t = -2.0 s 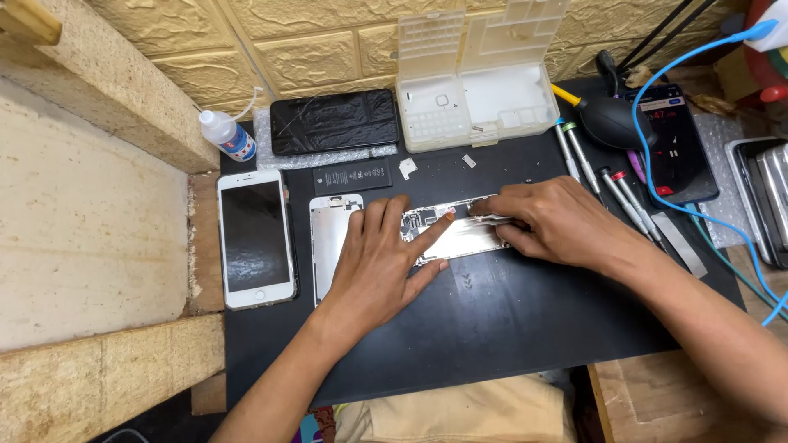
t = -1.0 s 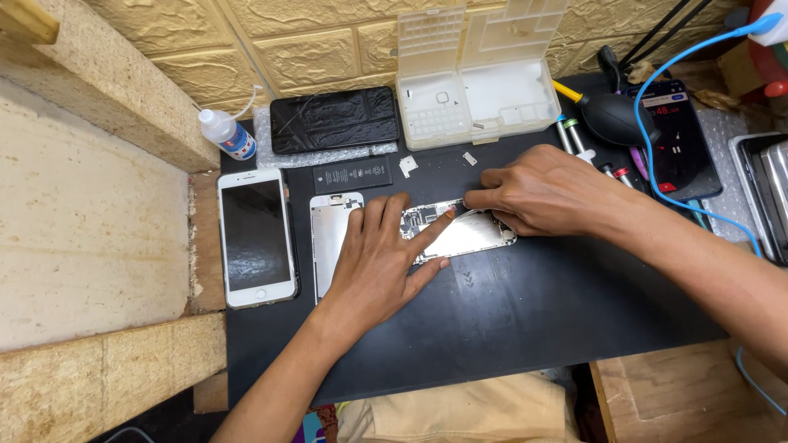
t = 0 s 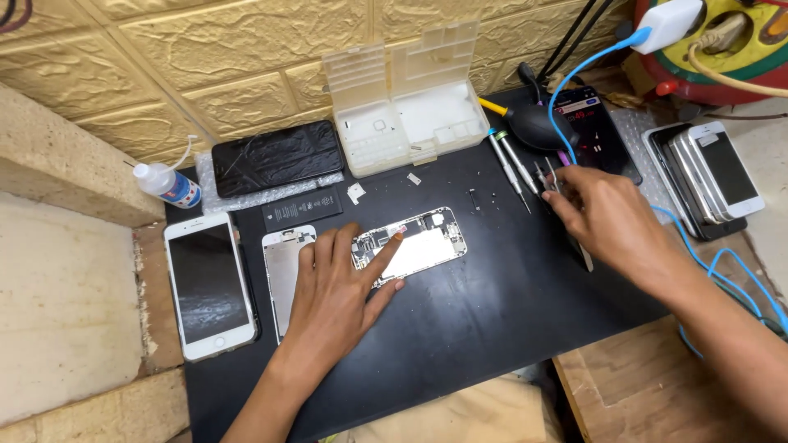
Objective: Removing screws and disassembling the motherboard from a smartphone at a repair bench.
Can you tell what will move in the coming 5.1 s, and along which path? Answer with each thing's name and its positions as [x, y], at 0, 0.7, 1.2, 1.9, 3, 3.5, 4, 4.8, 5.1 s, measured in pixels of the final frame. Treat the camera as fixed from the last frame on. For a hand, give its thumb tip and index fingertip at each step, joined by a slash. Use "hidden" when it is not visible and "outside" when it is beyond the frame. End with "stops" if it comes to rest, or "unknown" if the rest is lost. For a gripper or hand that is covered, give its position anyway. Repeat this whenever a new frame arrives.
metal tweezers: [554, 185] [573, 204] [554, 240] stops
red-capped precision screwdriver: [546, 189] [546, 189] [546, 189] [546, 189] [546, 189] [546, 189] [546, 189] [546, 189] [566, 191]
right hand: [549, 197]/[552, 186] [569, 191]/[580, 168] [520, 218]/[521, 205] [447, 229]/[439, 231] [428, 210]/[423, 220] [439, 212]/[421, 222] [432, 202]/[413, 220] [571, 194]/[576, 194] [577, 205]/[578, 207]

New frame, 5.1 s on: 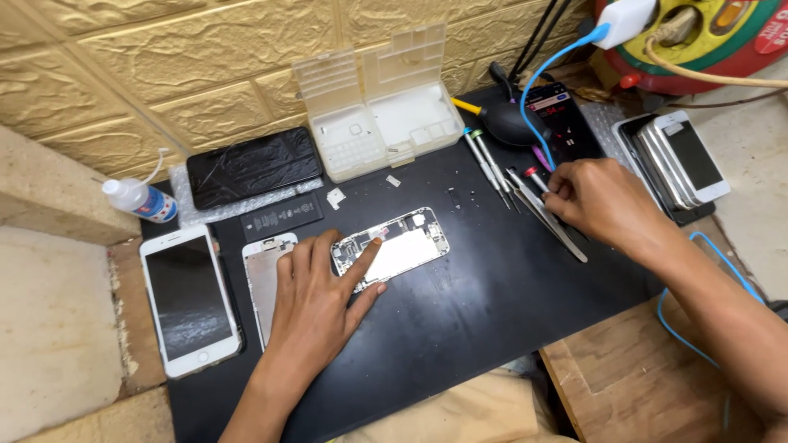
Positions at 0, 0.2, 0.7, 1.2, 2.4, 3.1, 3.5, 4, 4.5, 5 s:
red-capped precision screwdriver: [540, 186] [555, 149] [410, 199] [407, 207] [413, 215] [408, 225] [412, 221] [411, 222] [411, 221] [428, 206]
right hand: [555, 199]/[557, 201] [562, 161]/[571, 154] [433, 211]/[464, 150] [426, 214]/[449, 161] [443, 219]/[457, 171] [447, 217]/[454, 175] [446, 221]/[456, 176] [436, 221]/[451, 180] [440, 221]/[455, 174] [443, 213]/[477, 150]

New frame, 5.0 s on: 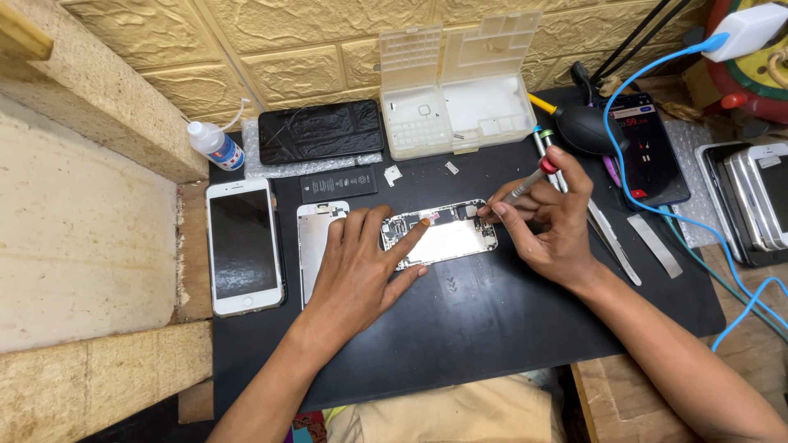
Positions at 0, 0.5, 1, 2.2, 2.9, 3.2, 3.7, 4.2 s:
red-capped precision screwdriver: [522, 187] [517, 185] [520, 183] [519, 182] [509, 197] [515, 192] [539, 173] [477, 222]
right hand: [500, 206]/[552, 147] [497, 205]/[546, 142] [499, 204]/[551, 140] [498, 204]/[552, 139] [493, 216]/[529, 159] [496, 214]/[535, 151] [515, 194]/[582, 126] [480, 234]/[462, 222]

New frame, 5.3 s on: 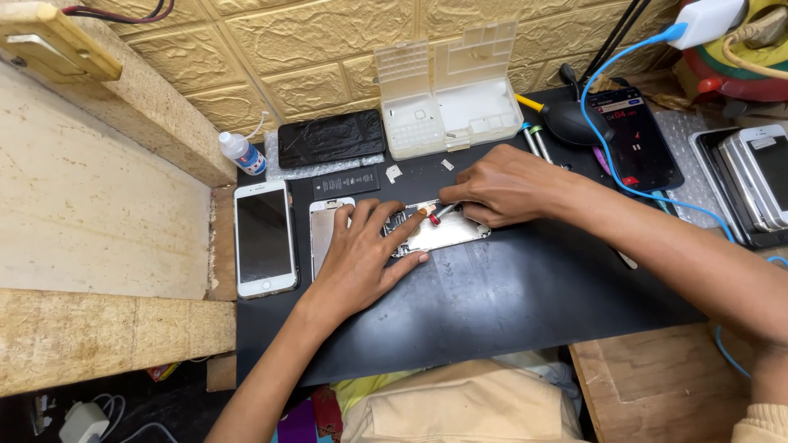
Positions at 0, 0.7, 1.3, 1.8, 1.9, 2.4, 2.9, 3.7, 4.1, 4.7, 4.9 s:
red-capped precision screwdriver: [448, 210] [453, 193] [454, 193] [457, 201] [459, 199] [477, 155] [497, 150] [517, 146] [517, 146] [495, 152] [494, 156]
left hand: [424, 256]/[424, 217] [430, 219]/[429, 217] [430, 222]/[427, 215] [429, 226]/[428, 210] [428, 228]/[427, 210] [425, 253]/[415, 203] [422, 257]/[423, 212] [499, 214]/[473, 165] [502, 211]/[482, 169] [484, 202]/[474, 175] [468, 205]/[456, 174]
right hand: [469, 202]/[459, 205] [470, 190]/[460, 198] [460, 212]/[457, 198] [458, 214]/[457, 197] [457, 214]/[456, 194] [473, 176]/[474, 152] [490, 167]/[495, 147] [514, 164]/[516, 144] [515, 163]/[515, 146] [495, 166]/[499, 148] [494, 169]/[498, 150]

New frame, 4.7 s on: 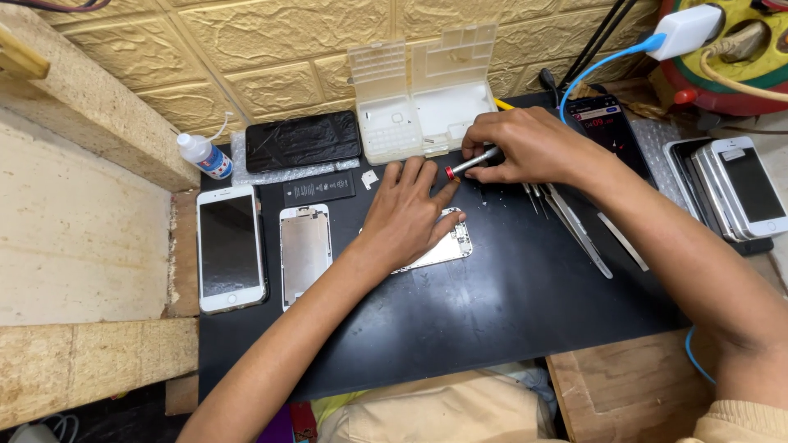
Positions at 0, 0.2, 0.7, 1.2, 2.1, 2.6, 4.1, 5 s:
red-capped precision screwdriver: [475, 160] [474, 164] [466, 170] [488, 156] [502, 157] [523, 156] [466, 187] [511, 185]
left hand: [463, 213]/[454, 184] [446, 216]/[435, 183] [409, 266]/[404, 233] [400, 297]/[393, 271] [396, 293]/[394, 273] [390, 289]/[386, 270] [375, 274]/[364, 250] [376, 270]/[367, 248]
right hand: [475, 174]/[479, 156] [474, 177]/[478, 158] [469, 178]/[468, 161] [490, 165]/[479, 155] [503, 169]/[486, 155] [517, 164]/[511, 157] [469, 191]/[461, 182] [499, 198]/[493, 189]

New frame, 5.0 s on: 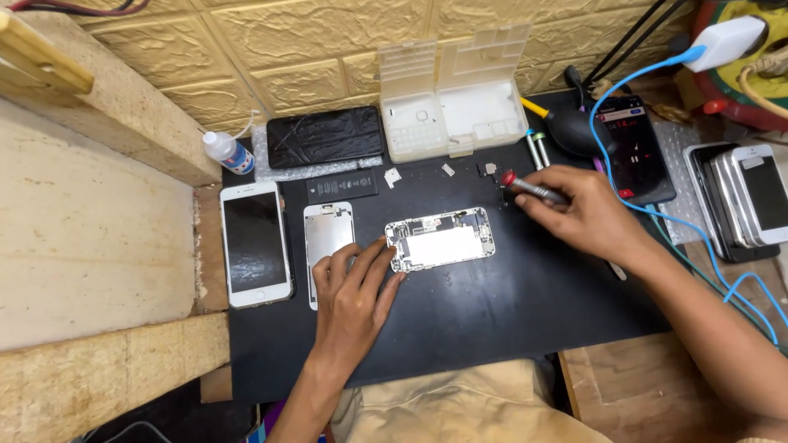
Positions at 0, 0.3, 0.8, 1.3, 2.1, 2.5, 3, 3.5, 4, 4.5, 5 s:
red-capped precision screwdriver: [534, 190] [497, 218] [471, 226] [479, 217] [478, 190] [601, 180] [606, 209] hidden hidden hidden hidden
right hand: [521, 202]/[515, 192] [491, 227]/[483, 218] [466, 232]/[462, 225] [471, 227]/[468, 214] [475, 200]/[467, 194] [600, 201]/[608, 193] [612, 227]/[615, 214] [447, 123]/[445, 118] [432, 111]/[433, 108] [427, 110]/[428, 106] [421, 118]/[416, 101]

